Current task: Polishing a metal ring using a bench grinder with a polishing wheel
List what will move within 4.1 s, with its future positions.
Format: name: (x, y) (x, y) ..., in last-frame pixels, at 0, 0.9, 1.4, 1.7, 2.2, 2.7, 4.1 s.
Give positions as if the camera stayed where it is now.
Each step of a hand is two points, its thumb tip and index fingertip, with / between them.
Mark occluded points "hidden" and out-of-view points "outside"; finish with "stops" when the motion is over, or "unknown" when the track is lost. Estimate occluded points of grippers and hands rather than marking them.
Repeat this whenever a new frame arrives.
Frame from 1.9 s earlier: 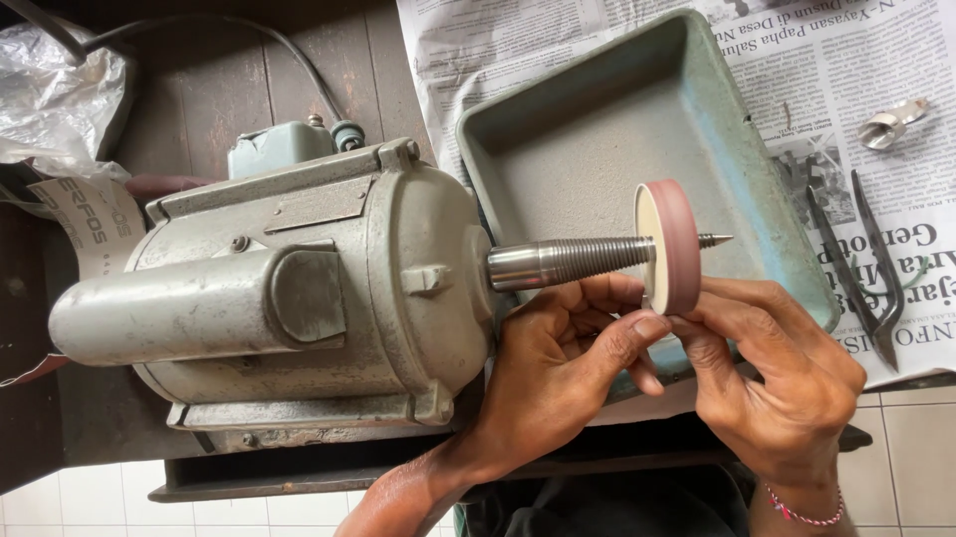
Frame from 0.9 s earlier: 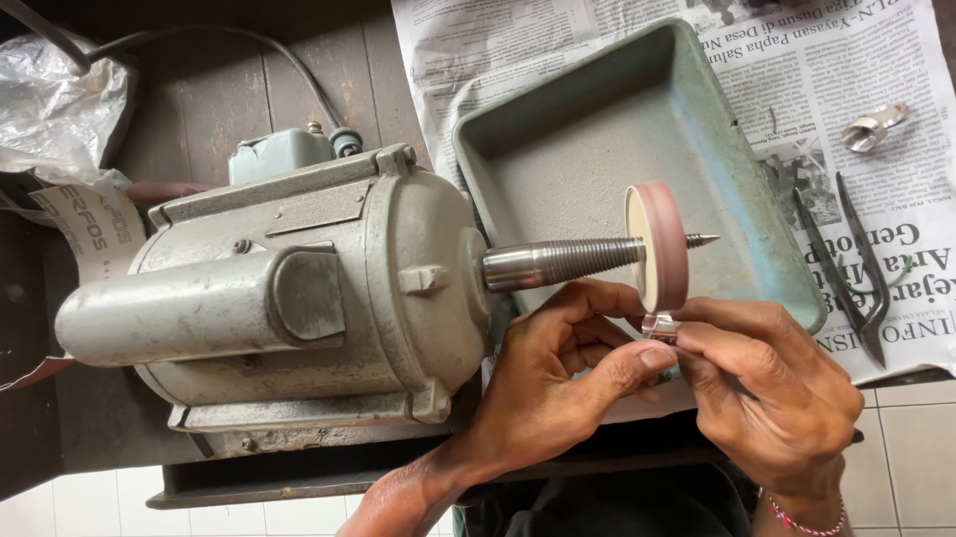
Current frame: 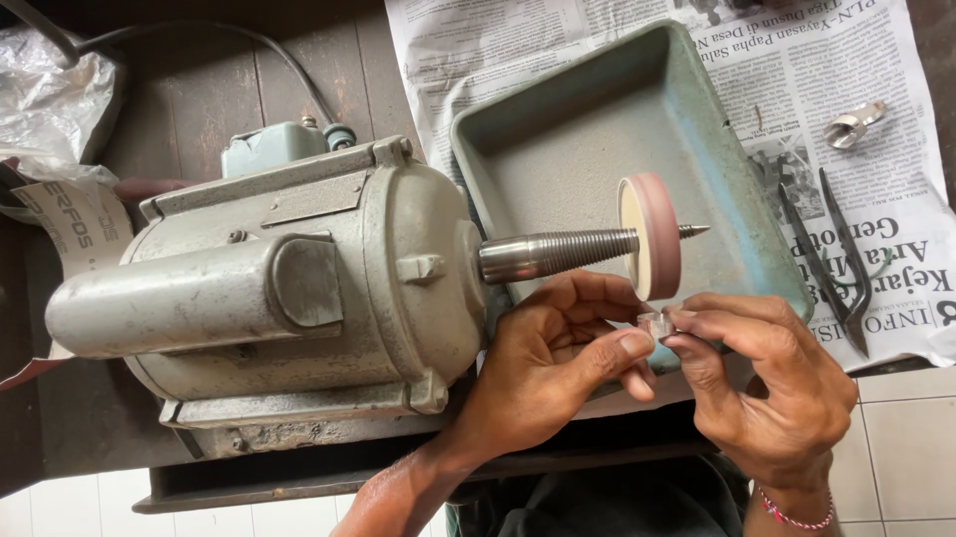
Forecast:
silver metal ring: (656, 324) (654, 309) (647, 307) (645, 308) hidden hidden (625, 288)
left hand: (640, 344)/(634, 301) (631, 303)/(633, 298) (625, 298)/(641, 282) (627, 294)/(645, 288) (623, 288)/(643, 282) (629, 299)/(653, 279) (631, 303)/(651, 286)
right hand: (680, 326)/(691, 322) (660, 317)/(663, 317) (661, 310)/(652, 308) (662, 309)/(652, 311) (658, 300)/(644, 301) (663, 298)/(655, 293) (658, 302)/(650, 293)

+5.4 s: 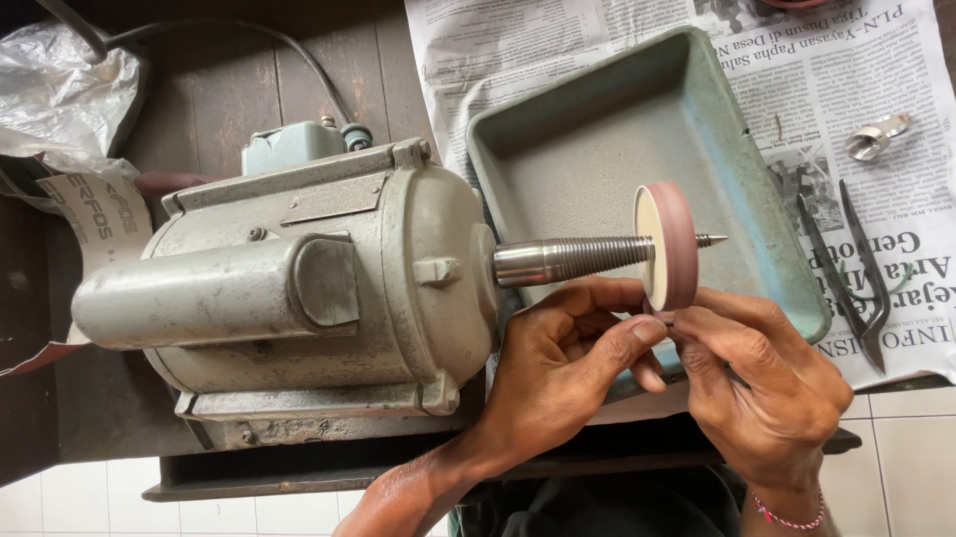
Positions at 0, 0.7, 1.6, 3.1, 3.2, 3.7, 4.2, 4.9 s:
silver metal ring: (662, 316) hidden (671, 339) (647, 305) (646, 305) (643, 300) (665, 316) (656, 313)
left hand: (657, 328)/(659, 302) (648, 306)/(670, 290) (675, 366)/(666, 320) (653, 322)/(667, 299) (652, 322)/(665, 295) (651, 317)/(664, 298) (650, 325)/(660, 302) (643, 320)/(655, 301)
right hand: (688, 316)/(674, 311) (680, 304)/(670, 305) (701, 352)/(691, 346) (680, 310)/(666, 308) (680, 310)/(666, 308) (681, 300)/(668, 304) (686, 315)/(677, 316) (679, 310)/(671, 307)

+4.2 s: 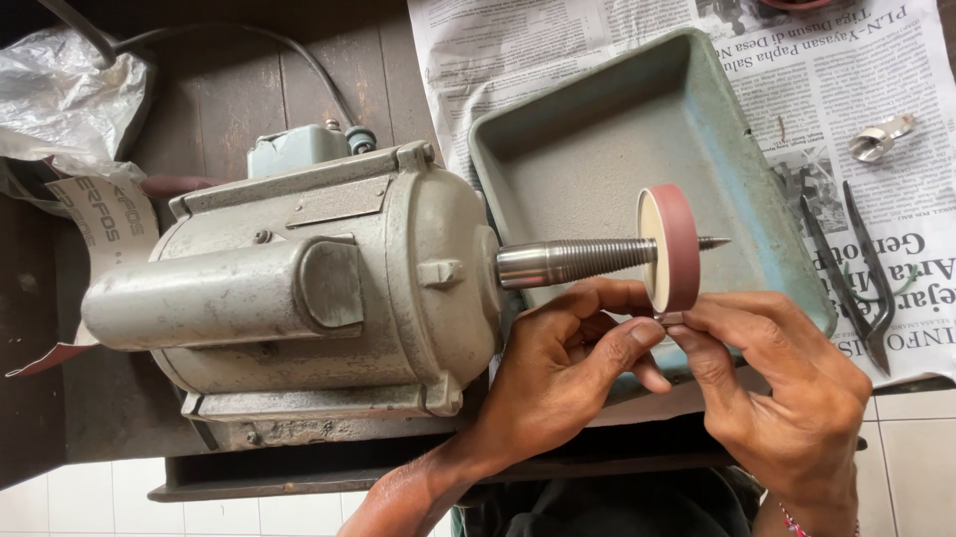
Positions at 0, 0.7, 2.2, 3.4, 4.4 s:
silver metal ring: (669, 318) (661, 315) (666, 327) (669, 338) (670, 321)
left hand: (654, 326)/(664, 303) (648, 321)/(659, 302) (661, 351)/(657, 317) (649, 327)/(660, 324) (645, 314)/(652, 302)
right hand: (690, 316)/(681, 317) (683, 311)/(676, 309) (693, 345)/(684, 332) (685, 353)/(702, 338) (684, 330)/(682, 323)

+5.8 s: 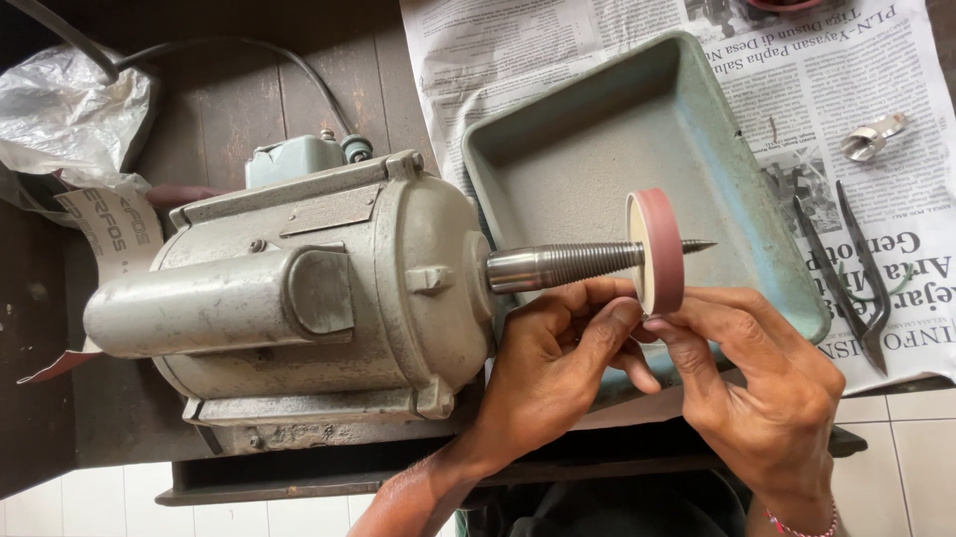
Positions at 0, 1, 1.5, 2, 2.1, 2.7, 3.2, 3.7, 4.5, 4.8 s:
silver metal ring: hidden (642, 312) (638, 307) (635, 304) (640, 309) (652, 321) (650, 318) (636, 300) (675, 353) (669, 344)
left hand: (631, 304)/(656, 304) (638, 331)/(645, 302) (638, 322)/(650, 300) (637, 320)/(650, 304) (639, 326)/(650, 303) (644, 336)/(647, 305) (644, 332)/(648, 306) (639, 315)/(653, 293) (674, 379)/(675, 327) (672, 376)/(665, 327)
right hand: (670, 315)/(659, 313) (671, 318)/(655, 311) (671, 316)/(657, 311) (672, 310)/(662, 311) (671, 315)/(662, 319) (677, 319)/(668, 320) (680, 317)/(665, 318) (675, 302)/(666, 312) (706, 370)/(695, 363) (701, 359)/(690, 352)

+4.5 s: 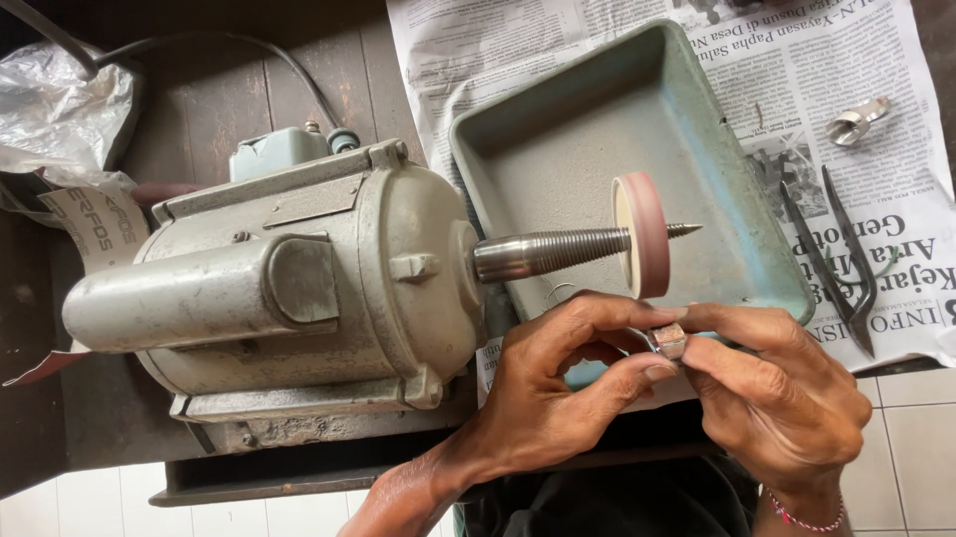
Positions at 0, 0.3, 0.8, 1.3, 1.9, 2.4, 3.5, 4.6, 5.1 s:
silver metal ring: (663, 340) (658, 332) (645, 309) (636, 304) (636, 302) (631, 299) (657, 339) (638, 313) (636, 304)
left hand: (662, 365)/(662, 314) (661, 363)/(653, 315) (645, 335)/(639, 306) (635, 326)/(639, 294) (636, 323)/(630, 294) (633, 319)/(636, 298) (654, 358)/(645, 328) (635, 337)/(624, 305) (627, 324)/(615, 300)
right hand: (695, 357)/(684, 350) (690, 346)/(679, 339) (674, 319)/(656, 310) (666, 305)/(655, 303) (665, 299)/(654, 300) (661, 293)/(654, 303) (682, 348)/(671, 331) (666, 312)/(659, 304) (661, 308)/(654, 299)

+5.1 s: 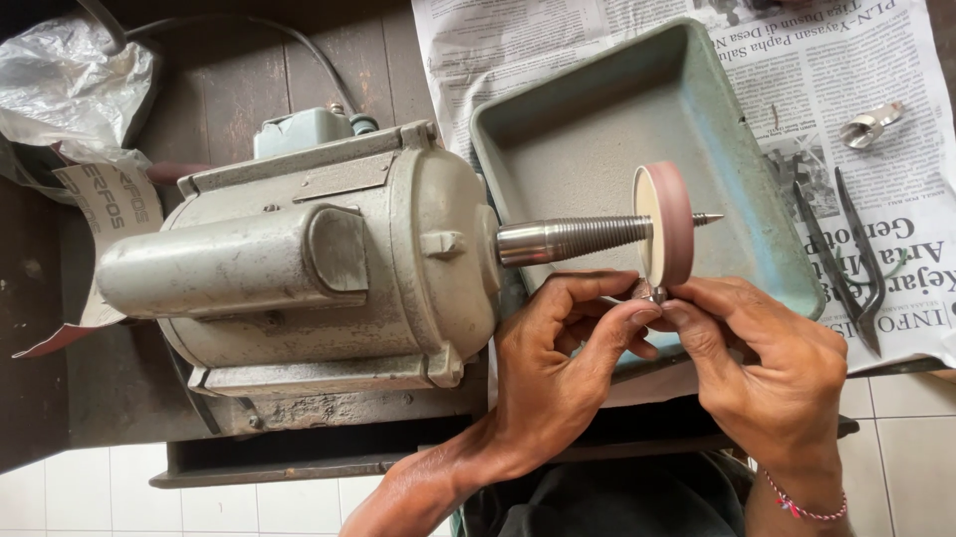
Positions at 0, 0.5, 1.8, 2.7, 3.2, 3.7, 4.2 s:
right hand: (676, 298)/(669, 290) (674, 295)/(664, 290) (675, 288)/(665, 291) (677, 315)/(669, 311) (672, 306)/(668, 300) stops

